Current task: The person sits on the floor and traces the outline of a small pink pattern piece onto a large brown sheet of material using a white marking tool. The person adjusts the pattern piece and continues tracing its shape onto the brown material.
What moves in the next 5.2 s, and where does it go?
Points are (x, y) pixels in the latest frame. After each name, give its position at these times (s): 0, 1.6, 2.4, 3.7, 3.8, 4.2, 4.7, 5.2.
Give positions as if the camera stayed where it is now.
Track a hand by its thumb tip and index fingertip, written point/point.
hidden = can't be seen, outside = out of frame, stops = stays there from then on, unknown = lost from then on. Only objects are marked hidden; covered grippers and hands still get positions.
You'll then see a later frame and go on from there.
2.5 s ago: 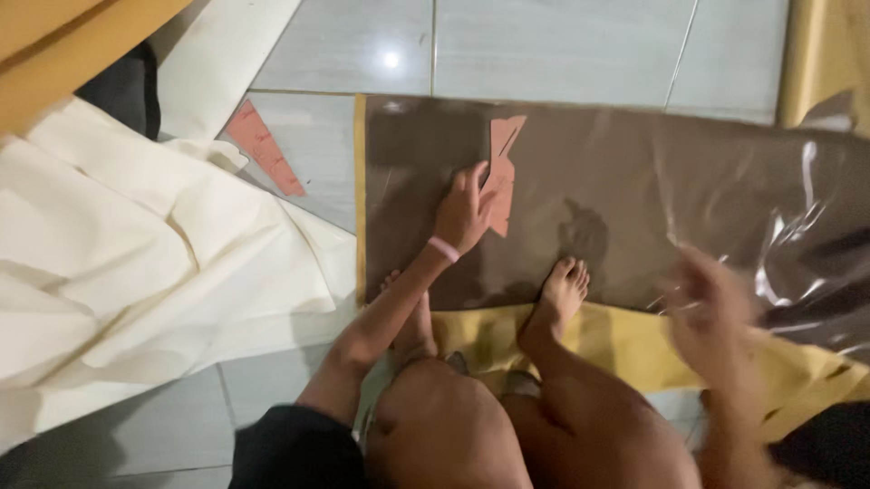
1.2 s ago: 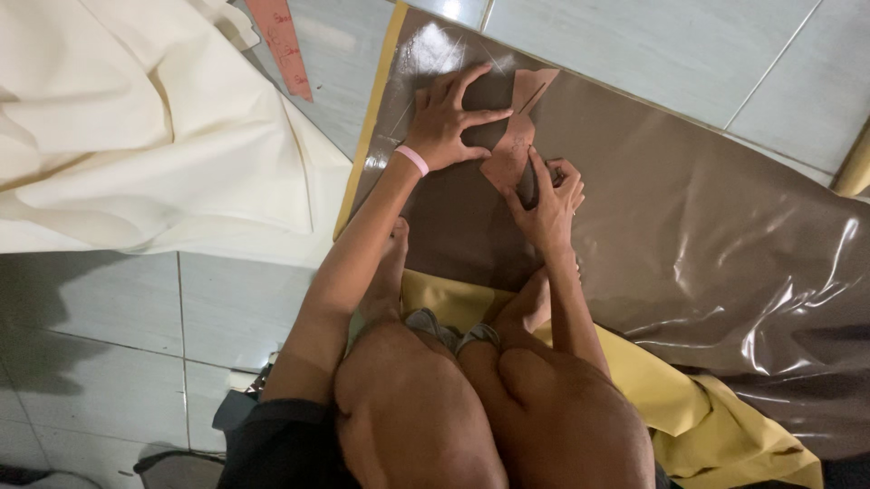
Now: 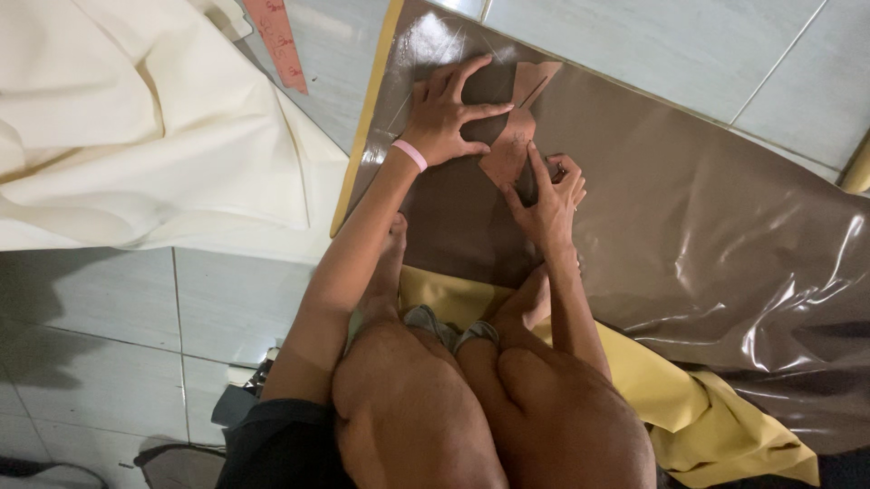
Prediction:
thin marking tool: hidden hidden hidden hidden hidden hidden (516, 164) (499, 195)
left hand: (482, 160)/(506, 115) (436, 219)/(442, 201) (418, 216)/(421, 185) (465, 150)/(490, 123) (464, 149)/(487, 125) (469, 144)/(485, 130) stops
right hand: (504, 190)/(531, 148) (561, 131)/(546, 109) (500, 144)/(487, 131) (532, 187)/(516, 162) (519, 217)/(505, 191) (489, 209)/(474, 195) (530, 201)/(519, 184) (514, 213)/(503, 198)

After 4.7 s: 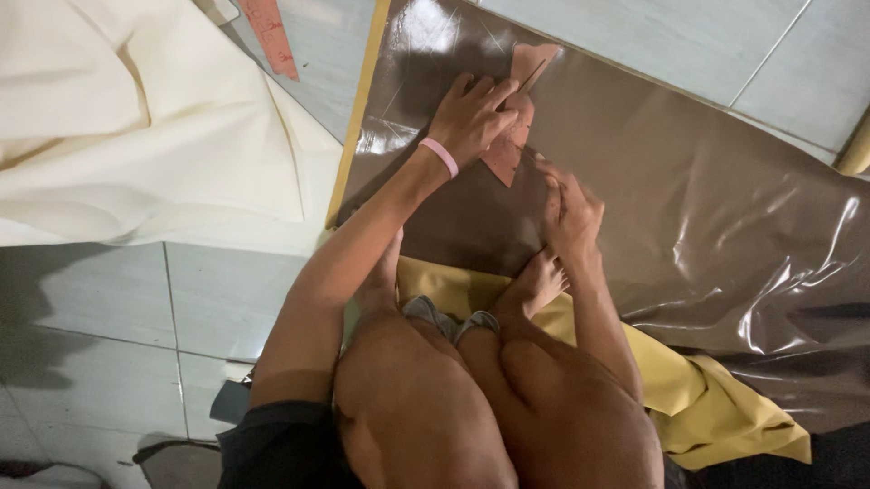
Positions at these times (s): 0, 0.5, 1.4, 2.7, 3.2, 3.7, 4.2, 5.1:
pink pattern piece with slit: (521, 114) (524, 111) (517, 109) (574, 150) (585, 136) (590, 131) (585, 129) (583, 127)
thin marking tool: (534, 153) (516, 184) hidden hidden hidden hidden hidden hidden
left hand: (490, 125)/(504, 119) (488, 127)/(508, 115) (492, 127)/(507, 112) (478, 171)/(487, 128) (527, 174)/(542, 143) (542, 187)/(578, 120) (541, 190)/(575, 120) (537, 198)/(573, 117)
right hand: (547, 190)/(537, 174) (531, 203)/(520, 187) (547, 115)/(539, 91) (568, 217)/(605, 175) (554, 209)/(598, 153) (557, 204)/(601, 149) (552, 205)/(594, 149) (549, 202)/(592, 148)

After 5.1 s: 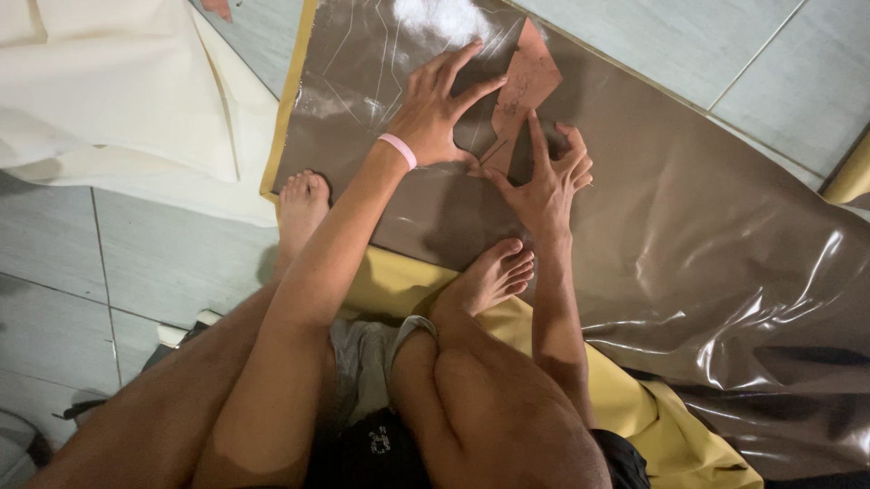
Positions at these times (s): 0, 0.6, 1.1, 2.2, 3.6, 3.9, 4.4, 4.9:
thin marking tool: hidden hidden hidden hidden hidden hidden (523, 156) (562, 197)
left hand: (470, 170)/(505, 80) (485, 142)/(508, 83) (311, 189)/(307, 182) (370, 171)/(363, 158) (488, 162)/(532, 110) (484, 166)/(528, 109) (485, 163)/(532, 105) (486, 134)/(524, 134)
right hand: (484, 178)/(529, 120) (492, 176)/(531, 122) (505, 174)/(480, 161) (537, 44)/(530, 38) (532, 221)/(519, 207) (517, 214)/(501, 205) (531, 189)/(520, 173) (571, 226)/(566, 205)

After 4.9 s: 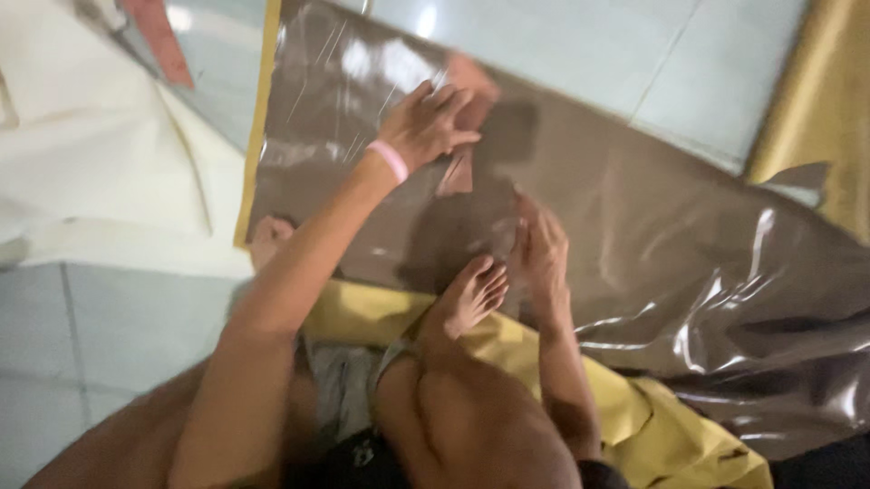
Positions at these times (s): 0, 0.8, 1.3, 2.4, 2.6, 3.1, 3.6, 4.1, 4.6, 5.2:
pink pattern piece with slit: (465, 117) (539, 183) (540, 177) (535, 176) (534, 176) (533, 175) (533, 176) (549, 141) (539, 157) (533, 175)
left hand: (439, 144)/(473, 138) (508, 186)/(510, 162) (506, 206)/(533, 163) (501, 207)/(529, 164) (501, 207)/(528, 162) (500, 206)/(526, 163) (500, 206)/(528, 164) (509, 189)/(546, 151) (510, 213)/(547, 184) (498, 202)/(544, 161)
right hand: (527, 214)/(518, 195) (532, 241)/(562, 207) (522, 238)/(552, 208) (516, 238)/(545, 208) (516, 238)/(544, 208) (515, 236)/(544, 206) (515, 237)/(544, 207) (566, 218)/(580, 200) (531, 222)/(513, 209) (570, 142)/(556, 133)

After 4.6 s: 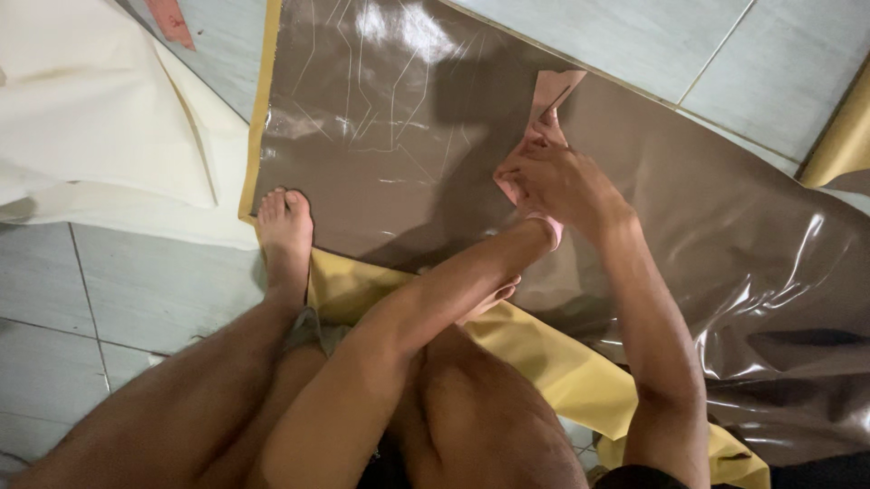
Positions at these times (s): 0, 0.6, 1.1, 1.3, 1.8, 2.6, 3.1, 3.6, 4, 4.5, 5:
pink pattern piece with slit: (542, 124) (532, 142) (550, 107) (549, 129) (544, 139) (544, 133) (549, 134) (511, 132) (570, 132) (588, 151) (586, 146)
thin marking tool: hidden hidden (605, 75) (607, 75) hidden hidden (580, 96) (630, 157) (614, 224) hidden hidden
left hand: (509, 184)/(550, 154) (492, 170)/(545, 128) (544, 152)/(548, 125) (535, 147)/(543, 126) (501, 163)/(536, 130) (513, 141)/(526, 132) (522, 143)/(528, 133) (492, 152)/(518, 92) (555, 152)/(542, 113) (542, 199)/(551, 170) (544, 206)/(568, 141)
right hand: (524, 193)/(505, 177) (569, 104)/(553, 93) (636, 88)/(621, 70) (637, 101)/(623, 86) (558, 220)/(554, 200) (569, 233)/(562, 214) (581, 133)/(580, 112) (648, 185)/(642, 171) (627, 235)/(627, 227) (561, 222)/(604, 172) (553, 220)/(594, 170)

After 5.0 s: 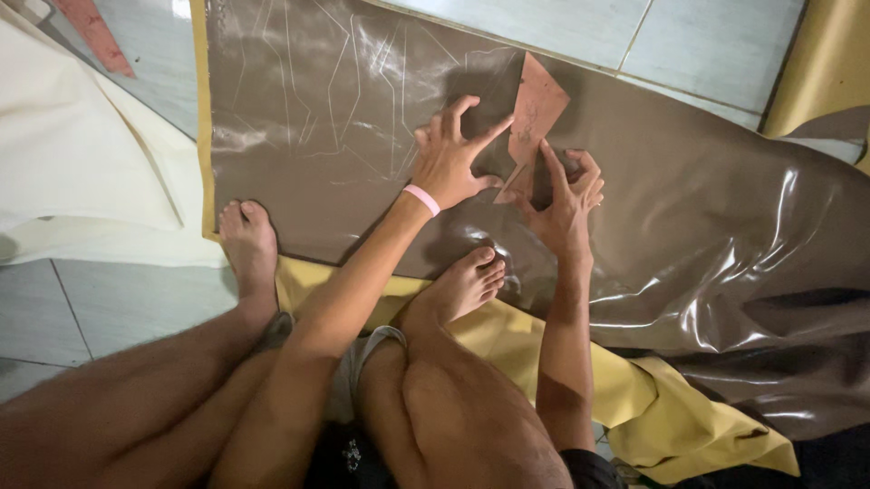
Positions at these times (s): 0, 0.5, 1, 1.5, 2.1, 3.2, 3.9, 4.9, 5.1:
thin marking tool: hidden hidden hidden hidden hidden (542, 73) hidden (506, 225) (503, 222)
left hand: (498, 189)/(510, 121) (500, 196)/(511, 119) (498, 195)/(510, 120) (478, 154)/(509, 115) (510, 214)/(538, 186) (533, 179)/(537, 156) (541, 167)/(534, 138) (503, 190)/(526, 143) (502, 186)/(525, 143)
right hand: (510, 202)/(542, 147) (509, 200)/(539, 149) (507, 199)/(536, 148) (519, 195)/(545, 148) (519, 213)/(498, 199) (571, 84)/(560, 77) (570, 104)/(560, 87) (536, 252)/(524, 231) (533, 248)/(519, 234)

